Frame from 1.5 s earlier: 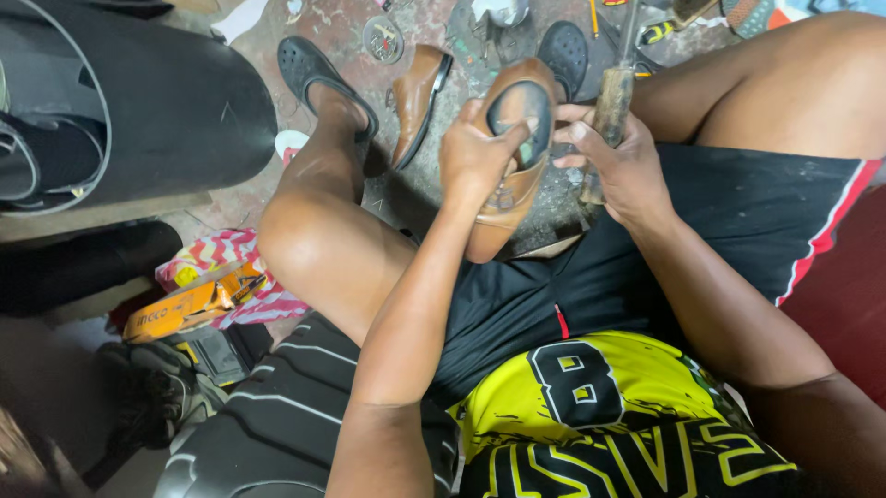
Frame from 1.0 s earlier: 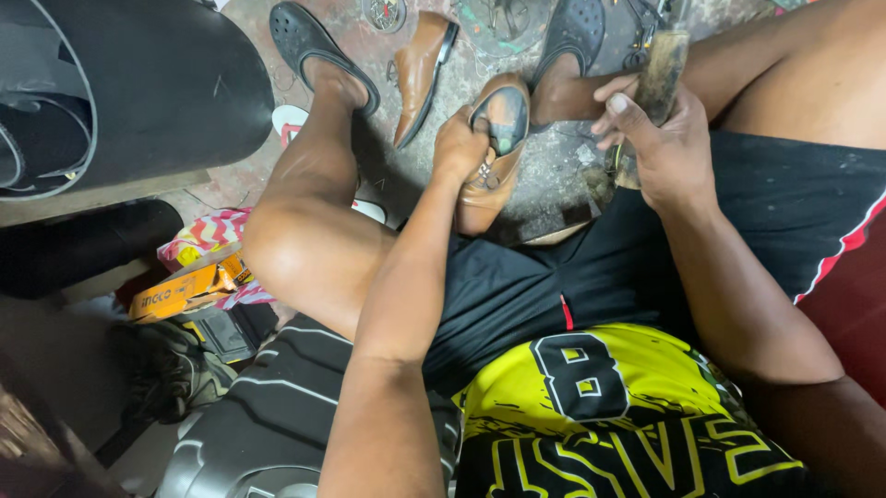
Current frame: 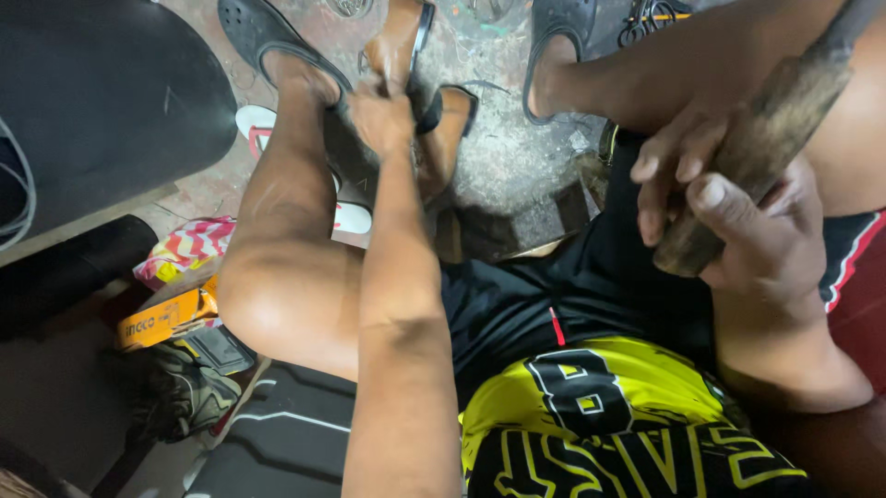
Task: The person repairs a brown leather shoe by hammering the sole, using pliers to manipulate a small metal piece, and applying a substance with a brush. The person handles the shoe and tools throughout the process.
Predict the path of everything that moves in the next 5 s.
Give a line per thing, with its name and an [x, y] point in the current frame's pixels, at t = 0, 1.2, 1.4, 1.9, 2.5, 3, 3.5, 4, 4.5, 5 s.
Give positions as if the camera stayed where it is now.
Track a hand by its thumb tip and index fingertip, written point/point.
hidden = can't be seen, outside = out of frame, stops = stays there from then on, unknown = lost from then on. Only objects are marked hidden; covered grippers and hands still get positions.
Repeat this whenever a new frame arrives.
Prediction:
brown leather shoe: [399, 44] [388, 80] [446, 164] [527, 297] [606, 355] [543, 348] [364, 271] [374, 164] [397, 155] [428, 143]
wooden-handled knife: [768, 138] [731, 111] [713, 100] [635, 127] [666, 137] [610, 147] hidden hidden hidden hidden
left hand: [390, 85]/[373, 82] [333, 28]/[363, 41] [409, 113]/[408, 143] [571, 301]/[539, 311] outside [517, 372]/[492, 239] [334, 263]/[277, 213] [324, 127]/[304, 92] [356, 88]/[360, 86] [391, 84]/[402, 83]
right hand: [709, 188]/[692, 182] [657, 182]/[665, 173] [629, 165]/[645, 149] [594, 198]/[573, 130] [603, 182]/[548, 238] [606, 238]/[540, 170] outside/[845, 140] [680, 96]/[688, 97] [655, 132]/[669, 126] [656, 112]/[678, 92]

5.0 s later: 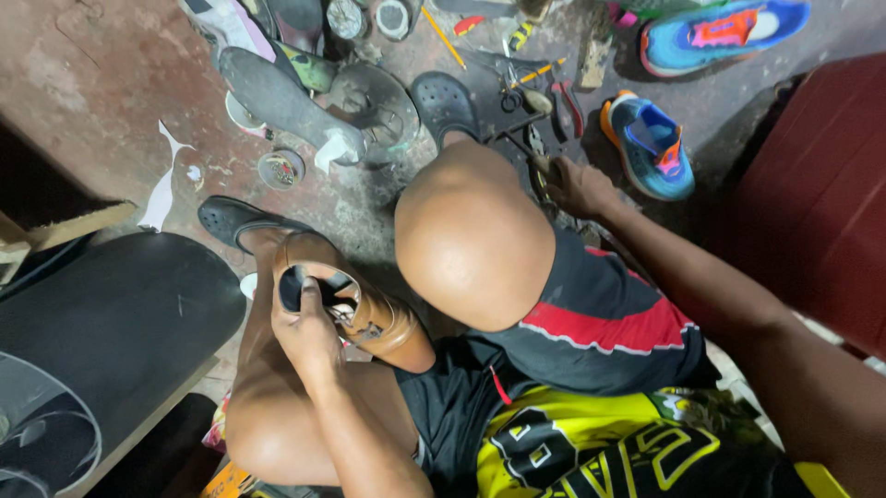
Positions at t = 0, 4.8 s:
brown leather shoe: [354, 304] [335, 285]
left hand: [309, 280]/[317, 275] [274, 266]/[240, 234]

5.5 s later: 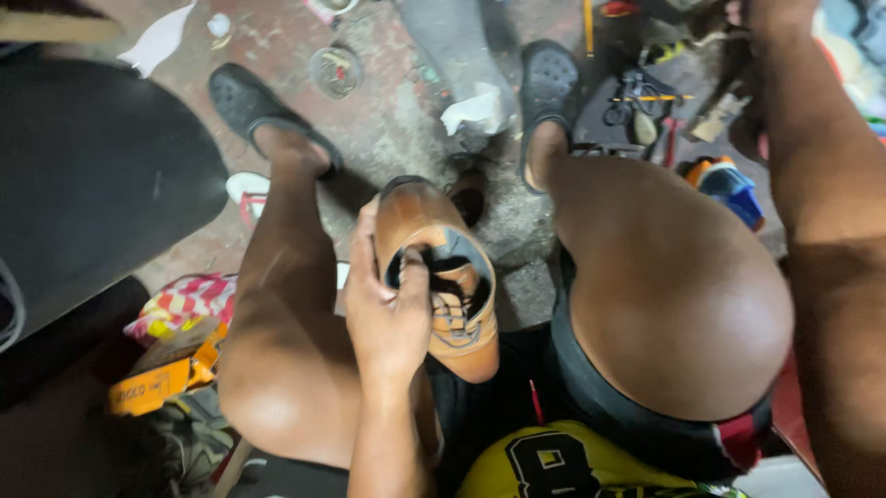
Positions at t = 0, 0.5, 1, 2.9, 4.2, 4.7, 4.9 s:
brown leather shoe: [440, 279] [437, 292] [396, 394] [388, 184] stops
left hand: [412, 253]/[385, 200] [407, 272]/[386, 224] [398, 356]/[394, 288] [340, 64]/[335, 71] [318, 57]/[321, 59] [324, 62]/[324, 63] [323, 69]/[321, 66]

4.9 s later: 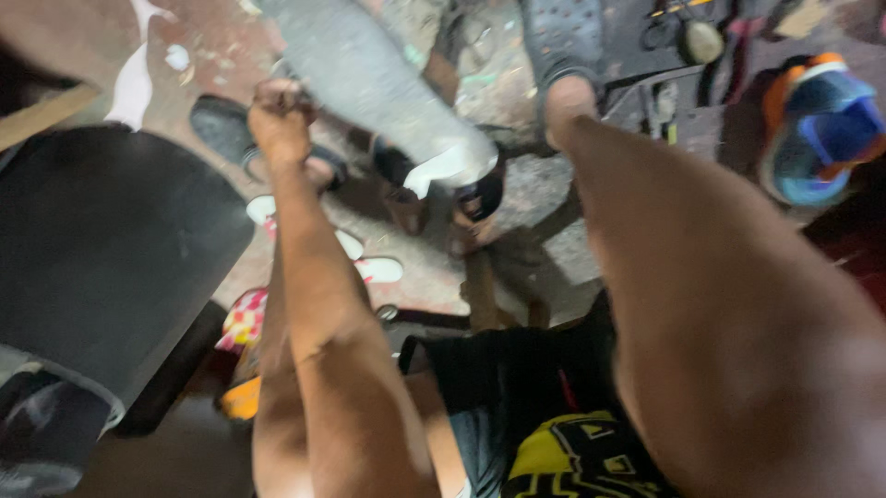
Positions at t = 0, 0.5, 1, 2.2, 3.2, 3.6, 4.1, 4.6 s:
red and black cutting pliers: [731, 58] [731, 58] hidden hidden outside outside outside [522, 476]
small metal nail: hidden hidden hidden [448, 328] outside outside outside outside
left hand: [297, 80]/[293, 78] [288, 108]/[279, 112] [302, 233]/[291, 214] [436, 343]/[408, 326] outside outside outside outside
right hand: [704, 390]/[769, 353] [779, 111]/[848, 58] [702, 78]/[797, 22] [720, 143]/[754, 122] outside outside outside outside

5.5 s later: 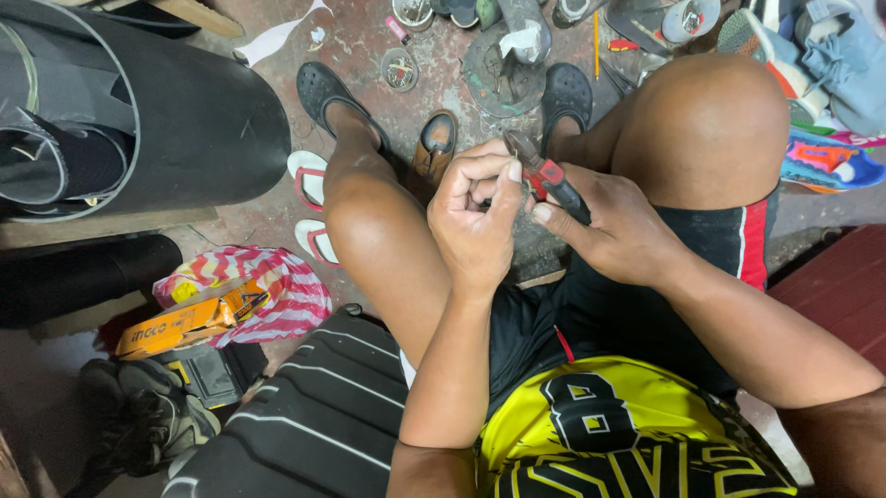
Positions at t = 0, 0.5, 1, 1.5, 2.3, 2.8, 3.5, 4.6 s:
left hand: [514, 172]/[509, 168] [517, 172]/[511, 169] [524, 179]/[515, 176] [527, 178]/[517, 174] stops
right hand: [536, 213]/[538, 185] [538, 213]/[533, 188] [540, 212]/[539, 210] [543, 217]/[527, 198] [543, 212]/[536, 196] [544, 206]/[534, 187] [552, 211]/[552, 200] [547, 207]/[552, 194]

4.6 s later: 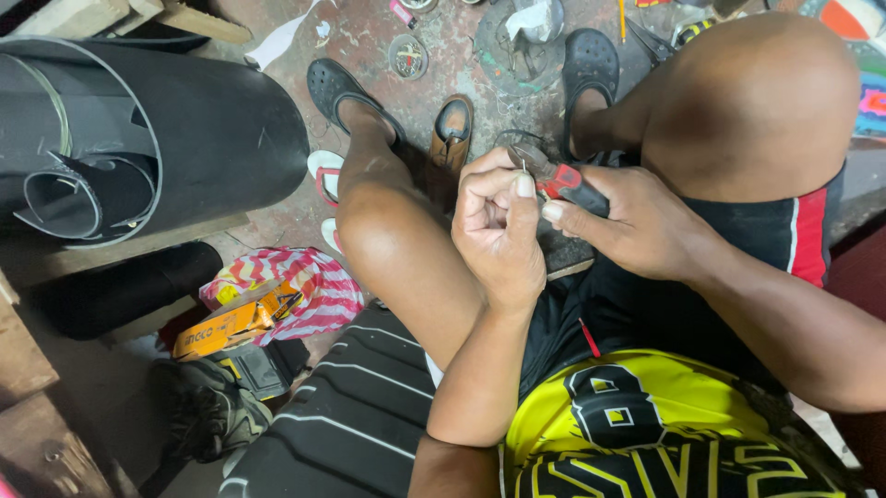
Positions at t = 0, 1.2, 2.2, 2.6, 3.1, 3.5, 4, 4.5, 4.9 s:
red and black cutting pliers: [558, 180] [560, 178] [531, 164] [432, 107] [493, 103] [695, 183] [800, 27] hidden hidden
small metal nail: [523, 167] [526, 164] [490, 143] hidden hidden hidden hidden hidden hidden
left hand: [527, 183]/[523, 187] [526, 182]/[521, 181] [489, 150]/[489, 160] [401, 86]/[406, 89] [470, 97]/[476, 97] [680, 164]/[651, 162] [640, 114]/[636, 112] [495, 111]/[496, 117] [503, 96]/[503, 96]
right hand: [553, 216]/[560, 198] [554, 211]/[553, 206] [516, 198]/[537, 215] [426, 135]/[440, 151] [499, 127]/[521, 123] [704, 211]/[756, 146] [781, 37]/[772, 46] [778, 51]/[800, 53] [665, 149]/[674, 161]

